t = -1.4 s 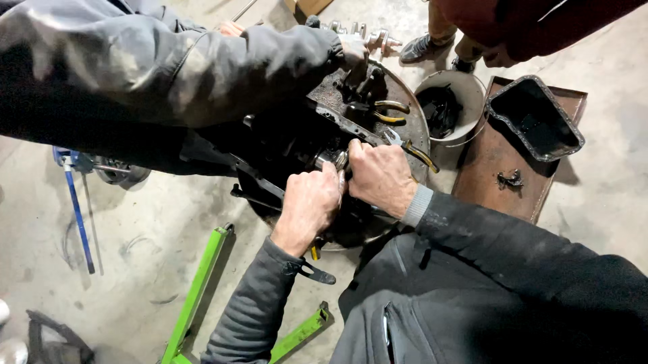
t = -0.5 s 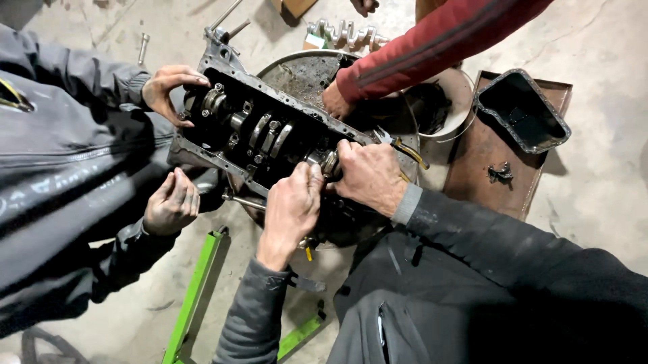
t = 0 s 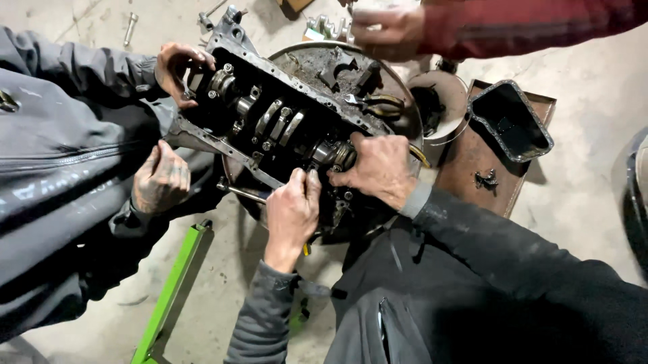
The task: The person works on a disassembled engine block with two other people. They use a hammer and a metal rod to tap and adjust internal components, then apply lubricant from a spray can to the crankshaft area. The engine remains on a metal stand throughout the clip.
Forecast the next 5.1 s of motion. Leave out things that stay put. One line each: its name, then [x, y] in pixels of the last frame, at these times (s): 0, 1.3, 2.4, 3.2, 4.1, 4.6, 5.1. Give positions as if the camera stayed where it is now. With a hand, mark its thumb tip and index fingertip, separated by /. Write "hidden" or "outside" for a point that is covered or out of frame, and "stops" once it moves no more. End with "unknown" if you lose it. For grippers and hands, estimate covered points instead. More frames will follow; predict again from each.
ball-peen hammer: hidden hidden [367, 222] [313, 177] [327, 151] stops
curved metal bearing cap: [343, 155] [322, 151] [309, 169] stops
left hand: [315, 172]/[307, 183] [321, 161]/[321, 180] [323, 256]/[323, 277] [311, 247]/[314, 265] [306, 245]/[312, 260] [306, 244]/[309, 265] [310, 246]/[311, 266]
right hand: [330, 181]/[361, 154] [333, 146]/[348, 133] [381, 226]/[372, 207] [321, 198]/[317, 174] [336, 162]/[339, 145] [338, 167]/[335, 145] [335, 163]/[339, 144]

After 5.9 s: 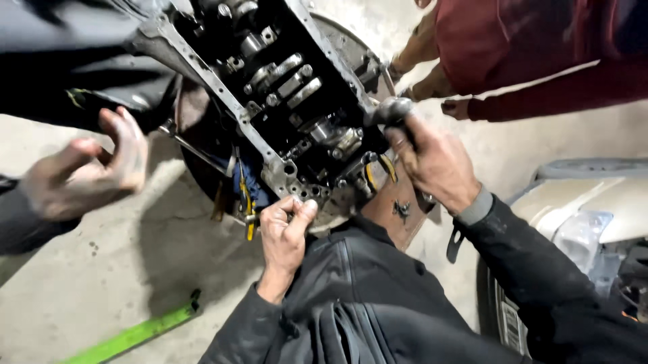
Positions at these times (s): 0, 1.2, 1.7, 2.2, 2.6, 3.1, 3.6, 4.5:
ball-peen hammer: [390, 113] [389, 117] [315, 180] [308, 155] [307, 150] [322, 218] [441, 233] [434, 249]
engine block with crankshaft: [278, 89] [278, 89] [278, 89] [278, 89] [278, 89] [278, 89] [316, 124] [331, 149]
left hand: [312, 205]/[300, 223] [368, 178]/[327, 148] [305, 209]/[298, 208] [288, 214]/[279, 211] [291, 210]/[280, 205] [303, 221]/[293, 199] [356, 178]/[379, 168] [351, 193]/[379, 179]
right hand: [390, 137]/[392, 123] [387, 137]/[392, 140] [345, 184]/[322, 147] [344, 176]/[313, 140] [337, 165]/[314, 131] [341, 234]/[336, 204] [427, 253]/[432, 249] [425, 268]/[432, 266]

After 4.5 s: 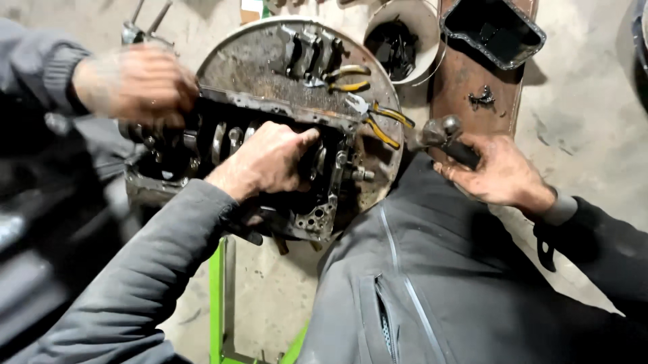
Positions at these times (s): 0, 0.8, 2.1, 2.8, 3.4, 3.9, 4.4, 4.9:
ball-peen hammer: [438, 136] [374, 179] hidden hidden hidden hidden hidden hidden
long screwdriver with yellow and black handle: [246, 218] [246, 218] [328, 273] [388, 187] [400, 209] [399, 218] [401, 204] [387, 193]
engine block with crankshaft: [243, 157] [247, 147] [247, 147] [292, 109] [278, 107] [275, 114] [272, 110] [272, 101]
curved metal bearing cap: [201, 153] [201, 153] [201, 153] [314, 151] [304, 160] [300, 168] [302, 164] [298, 158]
left hand: [300, 170]/[315, 131] [278, 252]/[267, 252] unknown
right hand: [439, 167]/[453, 153] [387, 169]/[375, 153] [349, 327]/[342, 312] [451, 173]/[423, 148] [433, 167]/[403, 173] [432, 172]/[402, 182] [428, 164]/[404, 183] [409, 160]/[409, 189]

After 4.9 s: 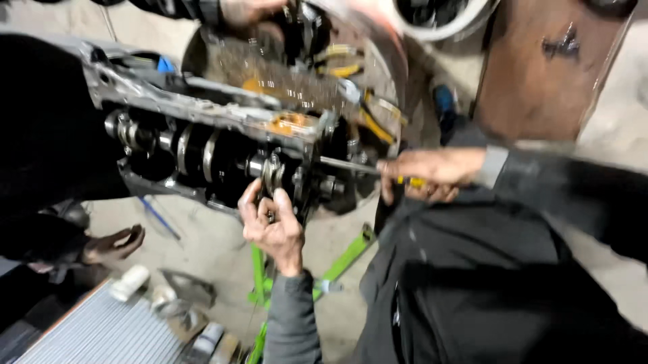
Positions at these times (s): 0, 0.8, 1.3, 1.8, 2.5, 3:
long screwdriver with yellow and black handle: [395, 177] [386, 174] [379, 168] [398, 181] [408, 213] [362, 251]
engine block with crankshaft: [213, 142] [211, 158] [209, 155] [192, 161] [165, 190] [198, 168]
curved metal bearing cap: [271, 174] [268, 183] [265, 180] [255, 175] hidden hidden
left hand: [278, 198]/[260, 188] [276, 196]/[254, 182] [276, 194]/[254, 181] [257, 197]/[243, 185] [241, 183]/[243, 137] [249, 175]/[259, 123]
right hand: [384, 174]/[391, 201] [373, 174]/[406, 176] [363, 173]/[397, 178] [390, 188]/[404, 185] [397, 227]/[424, 234] [357, 255]/[380, 261]

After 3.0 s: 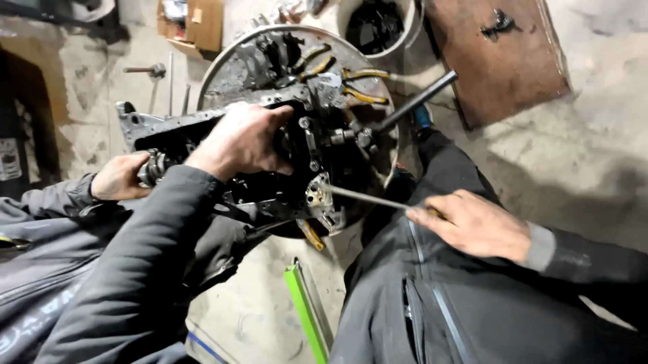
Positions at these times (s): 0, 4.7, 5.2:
engine block with crankshaft: [243, 157] outside outside

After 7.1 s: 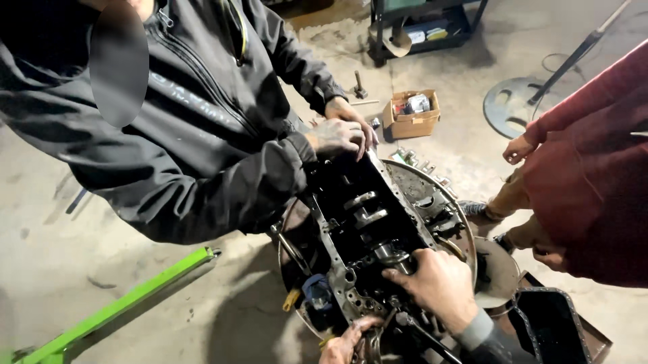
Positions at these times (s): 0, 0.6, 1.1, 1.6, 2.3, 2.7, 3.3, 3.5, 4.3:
long metal socket wrench: [430, 342] [430, 342] [430, 342] [430, 342] [430, 342] [430, 342] [417, 311] [418, 305] [420, 298]
curved metal bearing cap: [371, 342] [321, 312] [318, 304] [298, 338] [293, 313] [317, 309] [310, 303] [312, 305] hidden
left hand: [356, 332]/[370, 318] [332, 336]/[334, 286] [333, 329]/[335, 280] [312, 358]/[308, 306] [305, 337]/[302, 287] [316, 318]/[312, 288] [315, 311]/[306, 287] [314, 310]/[304, 285] [325, 318]/[325, 302]
right hand: [384, 275]/[418, 270] [381, 265]/[415, 260] [370, 261]/[399, 257] [384, 247]/[410, 237] [367, 258]/[400, 234] [441, 264]/[445, 262] [409, 318]/[418, 315] [410, 318]/[417, 314] [418, 332]/[416, 294]

